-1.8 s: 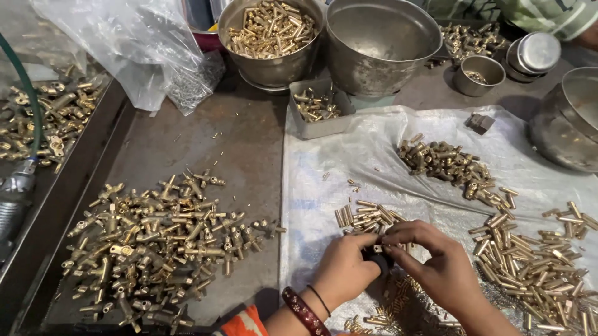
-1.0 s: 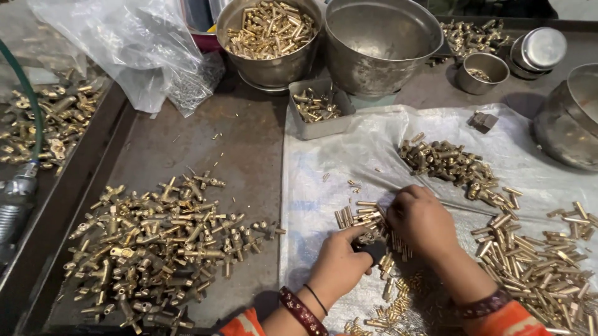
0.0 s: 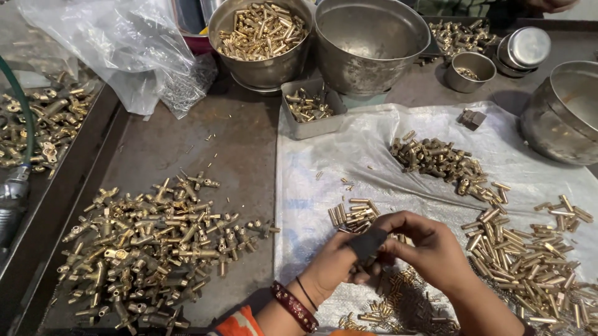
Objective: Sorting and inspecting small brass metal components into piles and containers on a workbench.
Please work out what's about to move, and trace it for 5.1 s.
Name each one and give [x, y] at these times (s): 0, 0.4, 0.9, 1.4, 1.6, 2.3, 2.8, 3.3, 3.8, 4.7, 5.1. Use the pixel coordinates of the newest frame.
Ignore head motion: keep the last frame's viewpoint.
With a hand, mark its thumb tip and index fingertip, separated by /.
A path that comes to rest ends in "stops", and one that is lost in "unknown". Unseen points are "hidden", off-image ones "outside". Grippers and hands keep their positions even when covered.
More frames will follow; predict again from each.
brass valve body: [368, 261] [351, 249] [351, 245] [354, 251] [354, 253] [356, 252] hidden hidden hidden hidden hidden
brass valve body: hidden hidden hidden hidden hidden hidden hidden [414, 220] [351, 231] [377, 253] [377, 255]
small heap of brass valve bodies: [441, 163] [441, 163] [441, 163] [441, 163] [441, 163] [442, 161] [416, 169] [408, 167] stops
left hand: [374, 243]/[385, 254] [355, 228]/[366, 240] [351, 226]/[365, 237] [351, 228]/[362, 239] [347, 235]/[356, 237] [352, 236]/[362, 247] [349, 238]/[362, 227] [353, 242]/[363, 229] [364, 240]/[371, 232] [381, 270]/[383, 251] [374, 268]/[372, 261]
right hand: [382, 247]/[379, 232] [404, 263]/[397, 249] [410, 275]/[409, 260] [373, 254]/[371, 237] [370, 253]/[369, 235] [484, 152]/[490, 149] [441, 180]/[432, 179] [423, 232]/[422, 213] [394, 267]/[388, 255] [394, 256]/[392, 241] [390, 263]/[385, 242]

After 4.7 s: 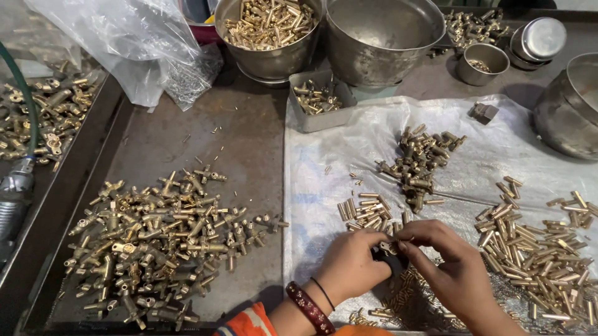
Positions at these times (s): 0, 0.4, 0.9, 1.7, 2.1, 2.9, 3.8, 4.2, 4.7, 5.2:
brass valve body: [387, 248] [386, 250] [376, 235] [199, 195] [399, 250] [386, 246] [386, 258] [359, 228] [363, 237] [369, 252]
short brass spindle: hidden hidden hidden [429, 210] [420, 221] [398, 238] hidden hidden hidden hidden
left hand: [391, 265]/[392, 246] [384, 264]/[381, 256] [381, 248]/[379, 227] [208, 210]/[197, 185] [396, 270]/[400, 244] [380, 262]/[385, 247] [392, 239]/[395, 255] [358, 216]/[373, 222] [358, 221]/[375, 234] [373, 226]/[379, 248]
right hand: [404, 251]/[403, 237] [400, 258]/[396, 237] [435, 211]/[439, 197] [431, 215]/[440, 205] [433, 221]/[425, 206] [410, 237]/[401, 226] [408, 246]/[402, 216] [424, 274]/[408, 255] [398, 245]/[396, 230] [385, 250]/[384, 235]

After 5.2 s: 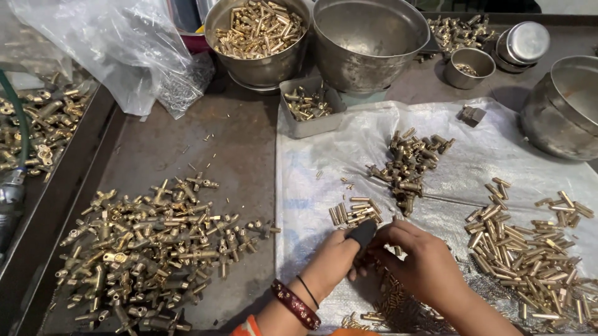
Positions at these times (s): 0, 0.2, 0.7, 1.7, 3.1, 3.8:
brass valve body: hidden hidden [400, 196] [336, 207] [366, 236] [375, 244]
left hand: [366, 230]/[373, 252] [357, 241]/[363, 238] [233, 212]/[210, 198] [341, 217]/[344, 191] [370, 250]/[378, 232] [376, 261]/[386, 246]
right hand: [378, 254]/[377, 239] [376, 252]/[379, 240] [404, 215]/[404, 192] [373, 201]/[370, 189] [387, 234]/[384, 224] [369, 192]/[368, 184]

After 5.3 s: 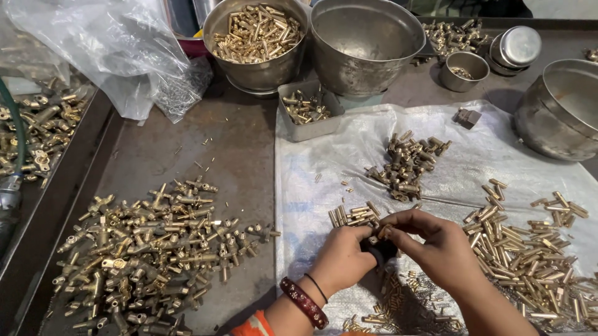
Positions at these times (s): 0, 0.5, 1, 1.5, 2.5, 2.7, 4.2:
brass valve body: [374, 240] [370, 244] [360, 239] [360, 242] [359, 246] hidden hidden
brass valve body: hidden hidden hidden hidden [408, 190] [411, 195] [221, 207]
left hand: [373, 257]/[380, 248] [371, 233]/[380, 239] [361, 217]/[374, 238] [357, 229]/[368, 238] [358, 229]/[369, 239] [363, 235]/[376, 228] [229, 240]/[223, 203]
right hand: [393, 237]/[388, 225] [407, 235]/[404, 218] [403, 282]/[396, 263] [385, 241]/[379, 228] [410, 198]/[410, 179] [410, 205]/[413, 186] [371, 255]/[367, 237]

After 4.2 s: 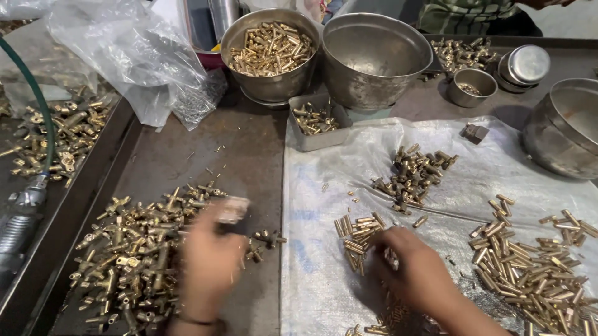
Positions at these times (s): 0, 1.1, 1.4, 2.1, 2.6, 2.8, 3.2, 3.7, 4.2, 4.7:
brass valve body: [232, 209] [366, 253] [367, 257] [370, 273] [349, 258] [357, 260] [357, 263] [361, 273] [352, 266] hidden
brass valve body: hidden hidden hidden hidden hidden hidden hidden hidden [397, 205] [359, 243]
short brass spindle: [420, 221] [420, 222] [392, 250] hidden hidden hidden hidden hidden hidden hidden
left hand: [238, 241]/[233, 205] [377, 267]/[385, 256] [367, 278]/[372, 252] [376, 259]/[380, 273] [347, 241]/[364, 256] [355, 244]/[370, 261] [353, 242]/[359, 256] [365, 246]/[372, 266] [350, 247]/[365, 257] [362, 260]/[364, 237]
right hand: [376, 262]/[372, 244] [426, 231]/[423, 219] [396, 254]/[390, 245] [394, 263]/[387, 248] [424, 289]/[414, 272] [404, 267]/[407, 255] [373, 264]/[370, 253] [378, 275]/[374, 260] [402, 216]/[401, 199] [425, 249]/[426, 241]

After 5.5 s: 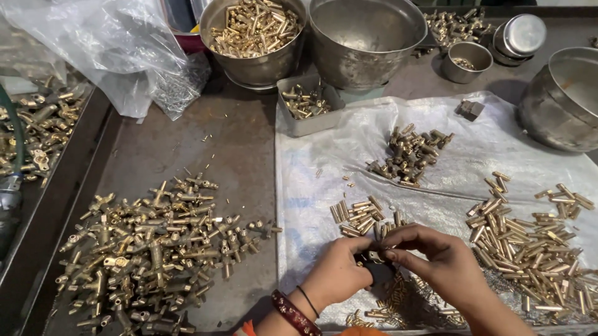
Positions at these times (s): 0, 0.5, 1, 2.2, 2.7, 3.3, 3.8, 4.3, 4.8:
brass valve body: [376, 256] [362, 241] [359, 241] [370, 255] [354, 256] [352, 251] [352, 256] hidden hidden
brass valve body: hidden hidden hidden hidden hidden hidden hidden [422, 168] [353, 233]
short brass spindle: hidden hidden [406, 229] [378, 247] hidden hidden hidden hidden hidden
left hand: [374, 271]/[385, 252] [368, 260]/[378, 241] [370, 253]/[371, 238] [370, 275]/[385, 259] [360, 231]/[369, 252] [347, 237]/[359, 250] [345, 239]/[353, 244] [370, 239]/[375, 259] [359, 248]/[356, 224]
right hand: [392, 258]/[387, 248] [407, 225]/[408, 215] [408, 231]/[418, 221] [387, 248]/[381, 237] [408, 263]/[405, 248] [377, 253]/[371, 241] [367, 260]/[368, 248] [410, 176]/[414, 168] [375, 225]/[372, 215]

